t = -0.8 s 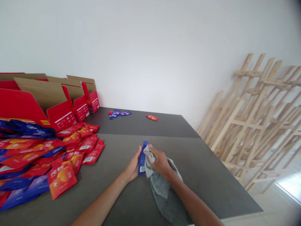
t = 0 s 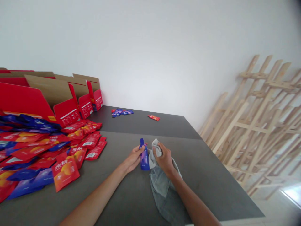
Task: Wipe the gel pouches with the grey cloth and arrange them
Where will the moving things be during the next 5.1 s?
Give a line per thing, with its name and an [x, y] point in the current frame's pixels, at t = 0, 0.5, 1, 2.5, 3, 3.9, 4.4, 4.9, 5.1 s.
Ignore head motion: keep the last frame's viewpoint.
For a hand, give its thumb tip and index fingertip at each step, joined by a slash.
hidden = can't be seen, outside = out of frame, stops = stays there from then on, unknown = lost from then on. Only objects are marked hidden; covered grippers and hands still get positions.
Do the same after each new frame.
grey cloth: [161, 181] [162, 185] [162, 185] [161, 186] [161, 186] [161, 186] [157, 177] [157, 173] [157, 170]
blue gel pouch: [144, 156] [142, 161] [142, 159] [121, 136] [82, 142] [72, 148] stops
left hand: [145, 146]/[147, 145] [145, 147]/[151, 148] [144, 145]/[150, 144] [122, 139]/[125, 129] [87, 143]/[91, 137] [127, 144]/[133, 142] [153, 127]/[157, 121] [156, 123]/[158, 120] [156, 123]/[159, 118]
right hand: [154, 149]/[154, 149] [148, 155]/[148, 153] [145, 162]/[144, 159] [147, 157]/[145, 153] [146, 157]/[144, 153] [144, 159]/[143, 154] [144, 163]/[142, 158] [144, 167]/[141, 159] [145, 167]/[141, 159]

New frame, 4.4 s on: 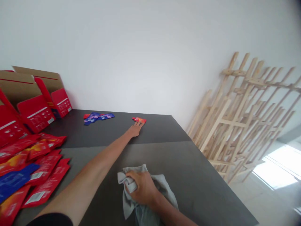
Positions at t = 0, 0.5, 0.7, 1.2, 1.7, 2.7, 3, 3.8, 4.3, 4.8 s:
grey cloth: [145, 202] [145, 196] [144, 193] [145, 191] [144, 198] [149, 214] [150, 211] [148, 202] stops
red gel pouch: [140, 121] [141, 119] [140, 120] [138, 121] [132, 125] [115, 160] [118, 173] [119, 174] [122, 180] [123, 179]
left hand: [140, 132]/[144, 124] [143, 127]/[145, 123] [144, 127]/[146, 120] [146, 126]/[145, 125] [135, 129]/[133, 125] [114, 159]/[114, 148] [115, 168]/[118, 163] [120, 162]/[127, 156] [126, 166]/[133, 160] [125, 166]/[131, 161]
right hand: [128, 186]/[125, 179] [128, 191]/[124, 180] [129, 190]/[123, 181] [130, 190]/[124, 182] [128, 185]/[124, 177] [133, 171]/[133, 166] [134, 172]/[133, 168] [130, 167]/[128, 160] [137, 162]/[136, 156] [134, 166]/[134, 160]

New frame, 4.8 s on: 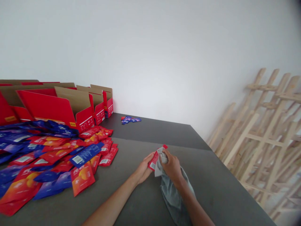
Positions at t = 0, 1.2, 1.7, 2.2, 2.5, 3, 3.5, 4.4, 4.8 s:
grey cloth: [171, 188] [169, 189] [170, 187] [171, 188] [171, 191] [172, 190] [172, 191] [173, 195] [173, 191]
red gel pouch: [157, 159] [157, 156] [154, 161] [148, 157] [148, 157] [150, 165] [151, 165] [152, 160] [152, 163]
left hand: [155, 154]/[158, 152] [156, 156]/[158, 151] [159, 162]/[157, 149] [151, 152]/[149, 146] [155, 154]/[149, 144] [153, 152]/[157, 151] [152, 152]/[160, 150] [151, 150]/[156, 147] [153, 152]/[161, 150]
right hand: [160, 157]/[159, 153] [156, 164]/[154, 162] [161, 157]/[160, 155] [159, 158]/[158, 157] [155, 166]/[153, 164] [157, 163]/[155, 158] [157, 163]/[154, 158] [152, 173]/[149, 169] [157, 158]/[156, 155]

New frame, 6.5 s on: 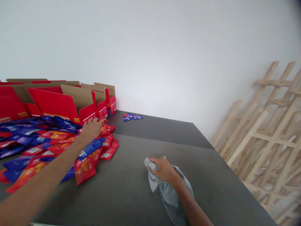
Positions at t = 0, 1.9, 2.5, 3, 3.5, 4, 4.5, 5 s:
grey cloth: [170, 190] [168, 180] [167, 185] [168, 188] [168, 187] [170, 186] [169, 187] [168, 189]
blue gel pouch: [128, 117] [133, 120] [138, 125] [150, 148] [153, 157] [153, 160] [152, 158] [152, 154]
left hand: [99, 124]/[101, 120] [134, 124]/[136, 122] [136, 128]/[138, 124] [146, 144]/[155, 149] [152, 151]/[159, 152] [153, 151]/[161, 153] [153, 150]/[161, 152] [149, 146]/[158, 147]
right hand: [149, 167]/[147, 163] [148, 173]/[145, 170] [148, 167]/[146, 163] [152, 161]/[149, 156] [155, 156]/[154, 152] [159, 152]/[158, 149] [156, 153]/[155, 150] [151, 160]/[150, 157]

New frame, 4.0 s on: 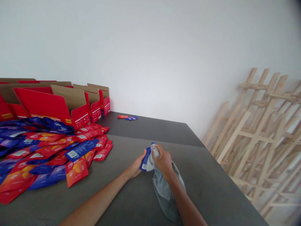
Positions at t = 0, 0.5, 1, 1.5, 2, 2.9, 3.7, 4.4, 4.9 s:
blue gel pouch: [147, 159] [147, 157] [146, 153] [145, 152] [146, 157] [148, 166] [145, 159] [145, 156] [120, 146]
left hand: [148, 150]/[155, 152] [147, 149]/[155, 151] [144, 146]/[152, 147] [140, 145]/[150, 145] [149, 153]/[149, 149] [149, 152]/[155, 151] [145, 147]/[151, 147] [144, 147]/[147, 145] [110, 127]/[115, 122]
right hand: [153, 151]/[152, 148] [150, 153]/[150, 150] [146, 159]/[145, 156] [142, 168]/[140, 164] [151, 154]/[150, 151] [152, 151]/[152, 149] [147, 161]/[146, 158] [143, 168]/[141, 165] [143, 169]/[140, 164]

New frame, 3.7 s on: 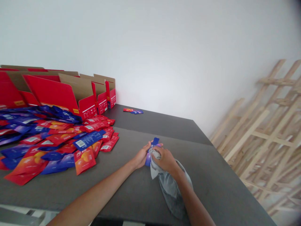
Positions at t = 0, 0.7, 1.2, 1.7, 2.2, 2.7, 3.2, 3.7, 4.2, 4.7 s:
grey cloth: [169, 182] [169, 183] [168, 182] [169, 182] [167, 180] [168, 166] [168, 172] [166, 179] [167, 182] [168, 182]
blue gel pouch: [151, 153] [150, 150] [126, 139] [105, 129] [87, 121] stops
blue gel pouch: [137, 112] [137, 112] [137, 112] [137, 112] [137, 112] [137, 112] [136, 116] [134, 122] [145, 155] [146, 161]
left hand: [152, 141]/[157, 141] [151, 141]/[153, 139] [116, 119]/[121, 114] unknown
right hand: [152, 155]/[151, 152] [149, 162]/[147, 158] [149, 162]/[146, 158] [149, 161]/[146, 157] [148, 162]/[146, 158] [148, 166]/[144, 161] [147, 164]/[145, 158] [149, 155]/[147, 152] [151, 152]/[150, 150] [150, 158]/[148, 155]

